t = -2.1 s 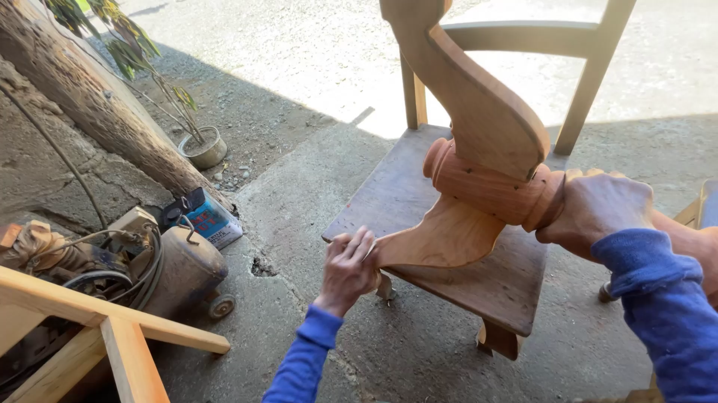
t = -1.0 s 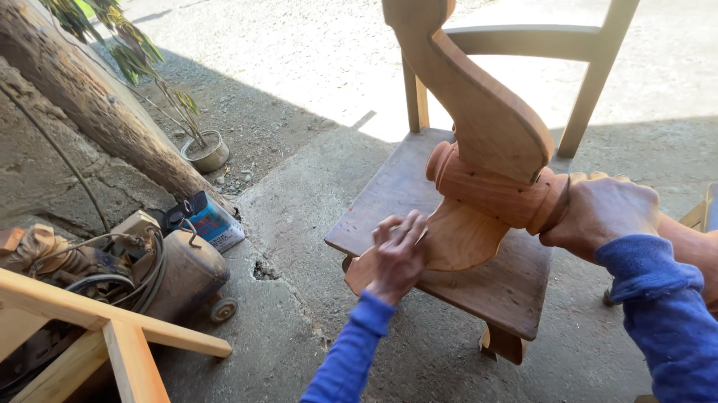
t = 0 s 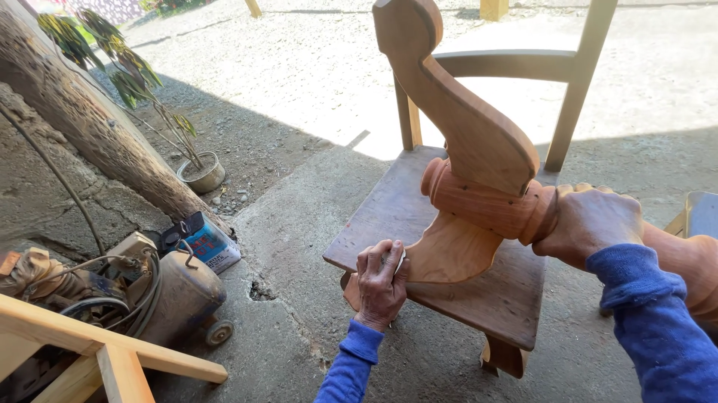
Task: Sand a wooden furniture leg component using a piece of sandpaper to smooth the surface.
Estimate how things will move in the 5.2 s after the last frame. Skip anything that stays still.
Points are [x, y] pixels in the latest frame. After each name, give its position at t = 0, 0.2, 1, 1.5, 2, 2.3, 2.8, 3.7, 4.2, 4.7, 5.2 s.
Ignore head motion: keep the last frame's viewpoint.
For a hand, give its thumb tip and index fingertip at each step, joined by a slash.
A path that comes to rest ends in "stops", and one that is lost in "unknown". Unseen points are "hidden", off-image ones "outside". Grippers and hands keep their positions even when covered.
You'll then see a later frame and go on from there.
piece of sandpaper: [401, 260] [401, 260] [397, 272] [401, 264] [408, 267] [438, 233] [421, 259] [452, 229] [426, 225] stops
wooden pedestal leg with curved feet: [487, 201] [488, 202] [486, 201] [488, 198] [490, 195] [490, 193] [493, 197] [492, 194] [491, 184] [491, 175] [487, 165]
left hand: [408, 260]/[400, 242] [408, 261]/[401, 242] [398, 276]/[399, 253] [391, 275]/[400, 249] [398, 267]/[408, 247] [423, 241]/[433, 215] [402, 263]/[415, 244] [436, 236]/[447, 214] [411, 238]/[420, 211] [412, 239]/[413, 219] [407, 231]/[417, 213]
right hand: [533, 249]/[566, 216] [533, 250]/[565, 211] [535, 249]/[568, 213] [536, 250]/[574, 214] [537, 244]/[573, 215] [538, 240]/[571, 215] [539, 246]/[575, 219] [535, 241]/[572, 211] [526, 221]/[574, 187] [524, 224]/[560, 179] [525, 207]/[558, 187]

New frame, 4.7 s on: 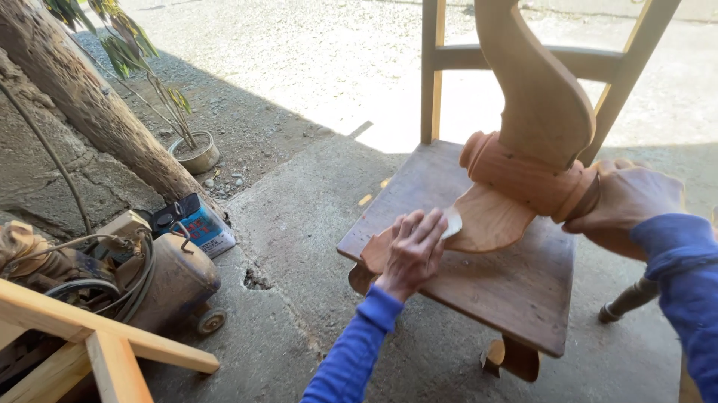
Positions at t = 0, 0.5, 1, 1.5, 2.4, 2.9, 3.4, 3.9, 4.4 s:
piece of sandpaper: [451, 223] [453, 224] [503, 197] [471, 204] [455, 211] [418, 212] [433, 216] [465, 200] [461, 185]
left hand: [440, 240]/[443, 219] [434, 231]/[446, 213] [500, 204]/[495, 180] [459, 207]/[470, 188] [442, 212]/[454, 198] [410, 217]/[429, 208] [424, 214]/[438, 206] [453, 201]/[466, 191] [451, 190]/[462, 183]
right hand: [562, 232]/[602, 187] [567, 214]/[603, 195] [574, 221]/[603, 194] stops

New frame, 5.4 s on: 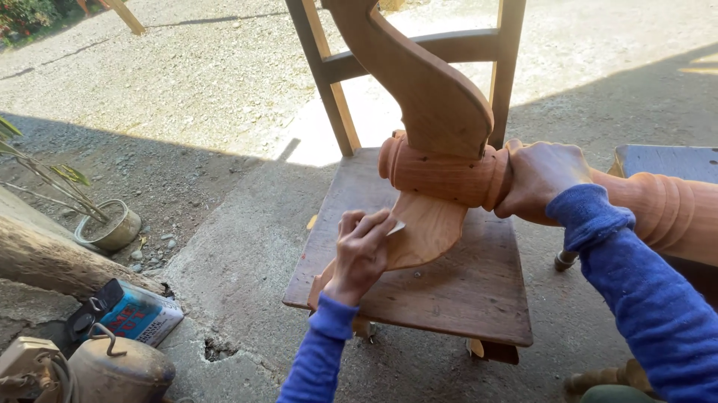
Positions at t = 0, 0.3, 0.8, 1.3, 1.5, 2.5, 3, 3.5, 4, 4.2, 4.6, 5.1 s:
piece of sandpaper: [395, 227] [395, 243] [395, 259] [407, 264] [439, 211] [466, 216] [464, 231] [433, 260] [416, 273] [447, 246] [474, 237] [422, 245]
left hand: [381, 231]/[394, 215] [376, 249]/[389, 230] [384, 260]/[391, 247] [399, 265]/[405, 244] [424, 220]/[432, 200] [451, 228]/[460, 202] [448, 238]/[458, 218] [413, 265]/[425, 245] [413, 279]/[419, 261] [440, 259]/[439, 236] [461, 235]/[457, 193] [407, 199]/[398, 218]
right hand: [501, 212]/[520, 162] [501, 213]/[521, 164] [502, 212]/[522, 160] [498, 212]/[519, 162] [498, 208]/[520, 161] [501, 204]/[524, 160] [499, 205]/[521, 161] [502, 209]/[522, 166] [506, 215]/[523, 184] [503, 216]/[522, 178] [504, 214]/[522, 169] [504, 216]/[520, 170]

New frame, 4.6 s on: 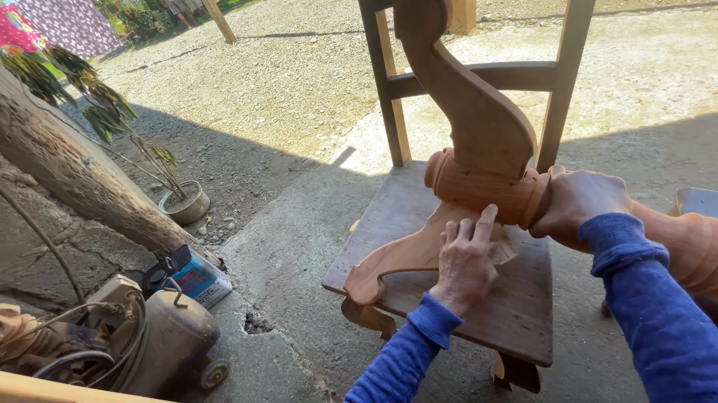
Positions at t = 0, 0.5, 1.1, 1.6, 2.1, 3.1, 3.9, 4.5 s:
piece of sandpaper: [501, 251] [449, 251] [418, 258] [421, 255] [432, 248] [366, 249] [370, 257] [379, 262]
left hand: [489, 247]/[490, 207] [442, 205]/[431, 223] [407, 215]/[402, 237] [408, 215]/[404, 224] [421, 203]/[415, 223] [354, 213]/[356, 238] [352, 224]/[357, 247] [362, 227]/[365, 246]

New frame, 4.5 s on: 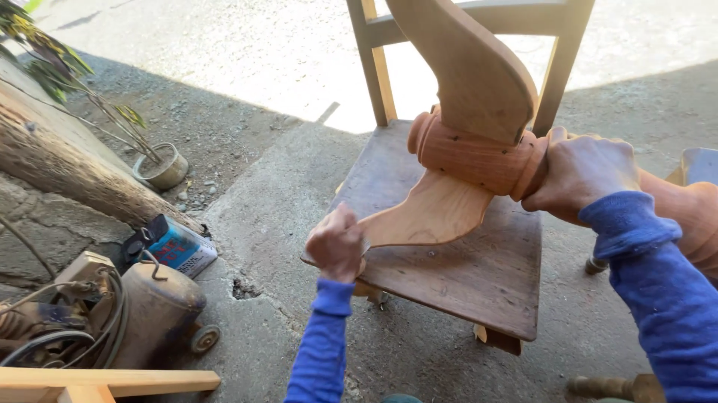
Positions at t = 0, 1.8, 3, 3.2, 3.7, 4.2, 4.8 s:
piece of sandpaper: [365, 243] [401, 199] [400, 197] [419, 164] [400, 189] [405, 182] [397, 200]
left hand: [345, 207]/[349, 227] [392, 213]/[398, 205] [401, 201]/[406, 196] [422, 168]/[430, 163] [404, 190]/[413, 189] [407, 186]/[414, 183] [400, 200]/[407, 198]

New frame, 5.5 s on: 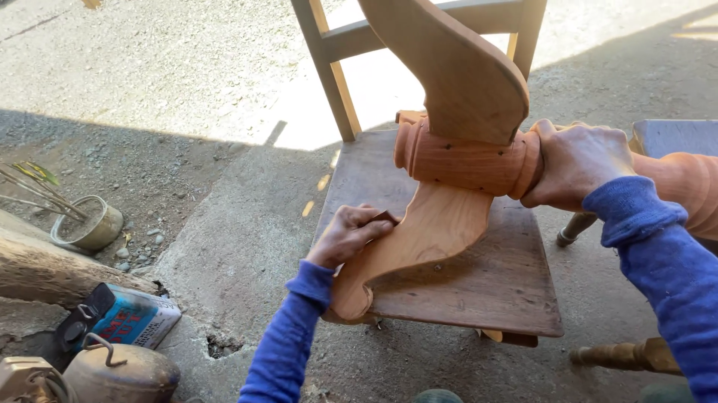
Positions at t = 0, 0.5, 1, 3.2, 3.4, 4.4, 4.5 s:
piece of sandpaper: [384, 218] [370, 229] [347, 249] [344, 293] [339, 300] [343, 238] [355, 235]
left hand: [389, 227]/[394, 221] [371, 240]/[378, 233] [346, 259]/[351, 253] [348, 296]/[344, 287] [345, 298]/[340, 286] [344, 250]/[349, 247] [350, 236]/[359, 240]
right hand: [521, 202]/[550, 149] [519, 201]/[550, 150] [503, 194]/[526, 140] unknown

